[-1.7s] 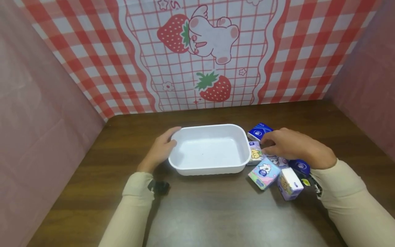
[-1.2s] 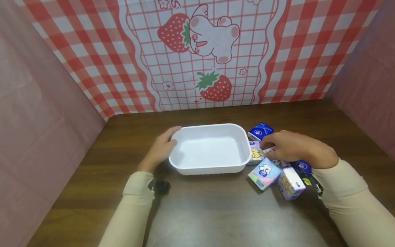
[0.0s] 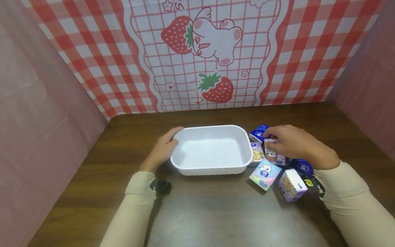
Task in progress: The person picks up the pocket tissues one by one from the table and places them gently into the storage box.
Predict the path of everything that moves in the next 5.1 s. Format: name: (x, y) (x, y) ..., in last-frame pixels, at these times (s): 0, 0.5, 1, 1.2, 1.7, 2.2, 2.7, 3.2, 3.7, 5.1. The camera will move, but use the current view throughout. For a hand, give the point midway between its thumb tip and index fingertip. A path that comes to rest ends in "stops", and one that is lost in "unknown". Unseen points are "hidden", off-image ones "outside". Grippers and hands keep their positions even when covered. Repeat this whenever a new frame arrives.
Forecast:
purple tissue pack with white cartoon character: (275, 152) (275, 149) (275, 144) (274, 141) (273, 136) (273, 133) (272, 131) (271, 130) (270, 130) (267, 130)
right hand: (266, 141) (267, 138) (269, 133) (270, 130) (272, 125) (274, 123) (273, 121) (273, 120) (272, 120) (269, 121)

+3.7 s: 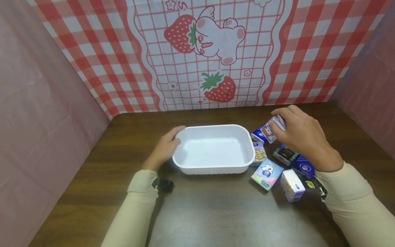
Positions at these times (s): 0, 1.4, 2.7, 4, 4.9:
purple tissue pack with white cartoon character: (273, 130) (270, 130) (266, 131) (257, 135) (250, 140)
right hand: (275, 119) (272, 120) (268, 120) (258, 126) (252, 131)

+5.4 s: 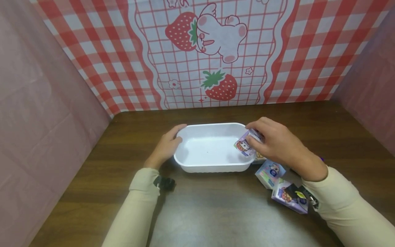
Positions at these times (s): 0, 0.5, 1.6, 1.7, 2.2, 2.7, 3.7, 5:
purple tissue pack with white cartoon character: (248, 143) (244, 150) (242, 153) (242, 153) (240, 154) (239, 154) (236, 151) (236, 151)
right hand: (249, 135) (243, 144) (239, 148) (239, 149) (238, 150) (237, 150) (240, 147) (240, 147)

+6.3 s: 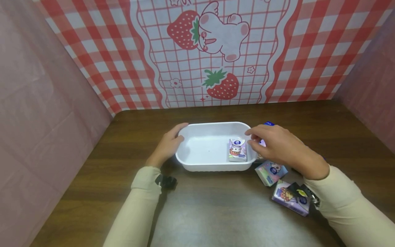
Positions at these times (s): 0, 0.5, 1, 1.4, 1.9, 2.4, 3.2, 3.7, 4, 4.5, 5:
black and teal tissue pack: (293, 149) (293, 149) (293, 149) (293, 149) (293, 149) (293, 149) (293, 149) (293, 149) (293, 149) (293, 149) (286, 154)
right hand: (250, 141) (256, 136) (261, 135) (265, 136) (269, 137) (273, 139) (276, 143) stops

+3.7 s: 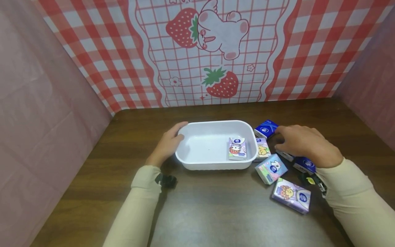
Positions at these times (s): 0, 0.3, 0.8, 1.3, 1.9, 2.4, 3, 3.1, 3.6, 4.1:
black and teal tissue pack: (286, 153) (286, 153) (286, 153) (286, 152) (284, 150) (282, 148) (279, 143) (279, 143) (276, 138) (274, 134)
right hand: (277, 142) (277, 143) (277, 144) (277, 143) (277, 143) (276, 141) (276, 137) (276, 136) (273, 133) (272, 128)

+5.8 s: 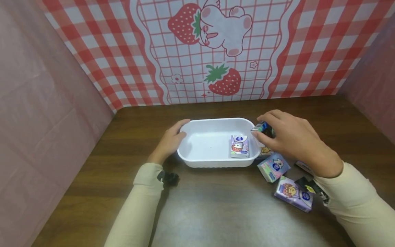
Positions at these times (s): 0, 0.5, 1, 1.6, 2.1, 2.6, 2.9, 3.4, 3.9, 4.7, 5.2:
black and teal tissue pack: (262, 130) (256, 133) (251, 137) (247, 140) (244, 143) (242, 144) (241, 144) (239, 145) (239, 145) (207, 148) (207, 148)
right hand: (259, 128) (254, 133) (248, 138) (244, 141) (241, 145) (240, 148) (238, 149) (238, 150) (238, 151) (238, 150) (241, 148)

